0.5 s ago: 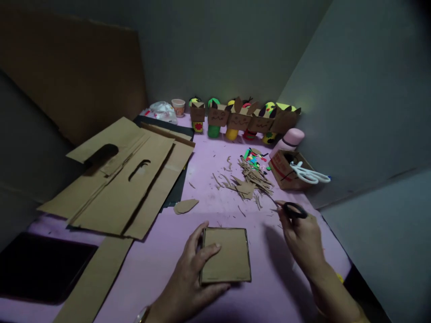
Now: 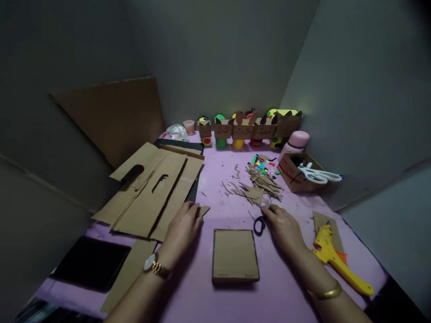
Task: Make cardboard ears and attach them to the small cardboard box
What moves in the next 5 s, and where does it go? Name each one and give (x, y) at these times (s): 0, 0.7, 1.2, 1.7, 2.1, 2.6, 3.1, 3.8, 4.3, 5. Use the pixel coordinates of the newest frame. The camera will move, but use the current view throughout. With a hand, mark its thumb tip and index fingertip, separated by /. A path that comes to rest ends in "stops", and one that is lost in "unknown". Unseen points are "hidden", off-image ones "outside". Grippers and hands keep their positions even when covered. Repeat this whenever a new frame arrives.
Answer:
small cardboard box: (235, 256) (235, 256) (235, 256) (236, 251) (236, 248) (236, 248) (237, 248) (237, 247) (237, 255) (237, 255)
black-handled scissors: (263, 217) (275, 224) stops
teardrop cardboard ear: (203, 211) (199, 212) (196, 215) (197, 218) (197, 218) (197, 218) (197, 218) (197, 218) (198, 217) (225, 267)
teardrop cardboard ear: hidden hidden (208, 202) (257, 259) (254, 271) (250, 267) (249, 266) (253, 264) stops
left hand: (200, 216)/(203, 209) (199, 217)/(197, 214) (198, 218)/(196, 212) (236, 283)/(231, 248) (239, 273)/(244, 257) (240, 275)/(243, 259) (239, 274)/(244, 260) (242, 271)/(248, 275) (194, 216)/(195, 209) (219, 266)/(217, 266)
right hand: (273, 218)/(261, 209) (218, 209)/(222, 217) (210, 197)/(212, 202) (270, 254)/(263, 259) (261, 266)/(255, 272) (255, 272)/(249, 280) (253, 269)/(248, 277) (258, 270)/(252, 277) stops

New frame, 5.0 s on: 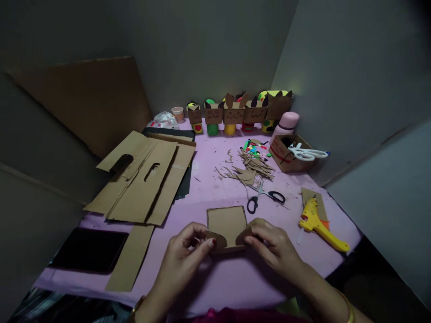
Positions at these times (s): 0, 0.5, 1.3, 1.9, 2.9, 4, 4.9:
teardrop cardboard ear: (243, 237) (244, 237) (243, 236) (243, 238) (243, 241) (242, 239) (249, 254)
left hand: (211, 240)/(209, 240) (212, 238)/(215, 240) (209, 239)/(207, 237) (215, 247)/(220, 248) (216, 246)/(222, 249) (214, 244)/(216, 253) (218, 243)/(218, 249)

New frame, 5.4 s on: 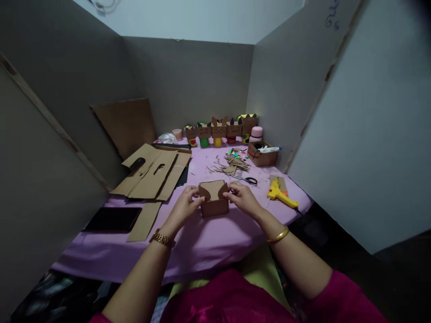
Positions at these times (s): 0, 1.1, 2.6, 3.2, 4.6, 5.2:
black-handled scissors: (245, 180) (245, 180) (245, 180) (239, 180) (245, 199) (232, 218)
teardrop cardboard ear: (205, 193) (202, 195) (209, 185) (208, 185) (210, 194) (215, 208)
teardrop cardboard ear: (223, 191) (223, 190) (238, 191) (235, 203) stops
left hand: (205, 198)/(207, 197) (204, 198)/(206, 197) (215, 187)/(215, 185) (213, 187)/(212, 187) (218, 194)/(215, 193) (221, 208)/(215, 213)
right hand: (223, 194)/(223, 196) (223, 193)/(225, 197) (237, 195)/(240, 200) (248, 184)/(248, 183) (241, 203)/(234, 197) (243, 218)/(226, 217)

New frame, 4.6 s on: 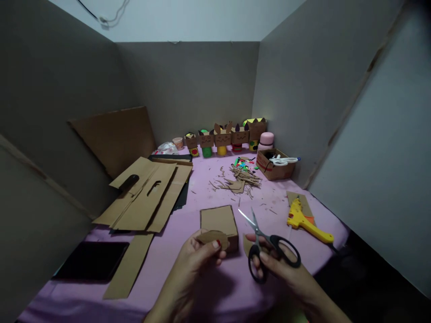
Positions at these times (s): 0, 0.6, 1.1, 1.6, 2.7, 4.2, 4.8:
black-handled scissors: (265, 242) (247, 273) (254, 267) (257, 268) (251, 226) (255, 224) (251, 231)
teardrop cardboard ear: (215, 239) (223, 259) hidden hidden (208, 230) stops
left hand: (226, 242)/(221, 235) (232, 261)/(222, 266) unknown
right hand: (259, 251)/(249, 236) (266, 281)/(239, 270) (264, 277)/(247, 265) (251, 298)/(248, 264) (261, 235)/(254, 224) (260, 235)/(255, 221) (252, 243)/(250, 228)

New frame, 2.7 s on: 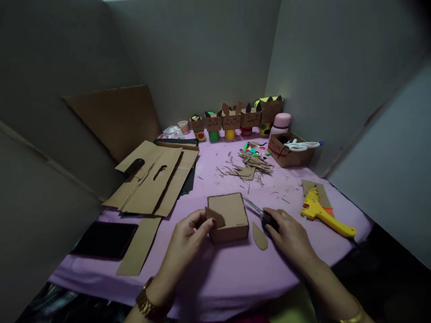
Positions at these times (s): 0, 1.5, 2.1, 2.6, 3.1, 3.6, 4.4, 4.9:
black-handled scissors: (261, 214) (267, 213) (263, 222) (260, 227) (257, 229) (264, 262) (280, 295) (280, 296)
teardrop cardboard ear: (215, 218) (216, 219) (214, 218) (215, 219) (215, 220) (214, 224) (235, 255) (235, 256)
left hand: (215, 220)/(220, 223) (213, 222)/(215, 227) (213, 220)/(215, 225) (213, 220)/(216, 228) (213, 222)/(214, 231) (215, 224)/(217, 232) (237, 255)/(241, 261) (240, 259)/(241, 266)
right hand: (270, 224)/(263, 212) (270, 224)/(265, 209) (263, 233)/(260, 217) (258, 237)/(256, 220) (257, 240)/(254, 222) (267, 288)/(255, 262) outside/(272, 304) outside/(272, 302)

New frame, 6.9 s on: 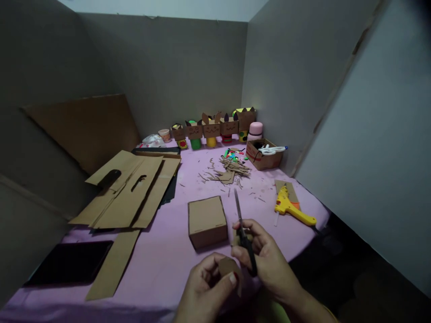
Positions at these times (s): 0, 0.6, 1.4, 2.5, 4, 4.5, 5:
black-handled scissors: (243, 234) (251, 280) (254, 287) (257, 288) (260, 294) (259, 285) (254, 285)
teardrop cardboard ear: (230, 270) (233, 276) (237, 280) (240, 290) (237, 289) (232, 279) (235, 282)
left hand: (241, 272)/(233, 280) (237, 270)/(237, 285) (242, 274)/(242, 292) (240, 282)/(243, 298) (241, 288)/(243, 305) (236, 271)/(237, 289) (238, 274)/(240, 290)
right hand: (227, 257)/(232, 233) (257, 322)/(244, 285) outside/(253, 307) (263, 318)/(253, 291) outside/(265, 319) outside/(249, 296) (258, 322)/(245, 288)

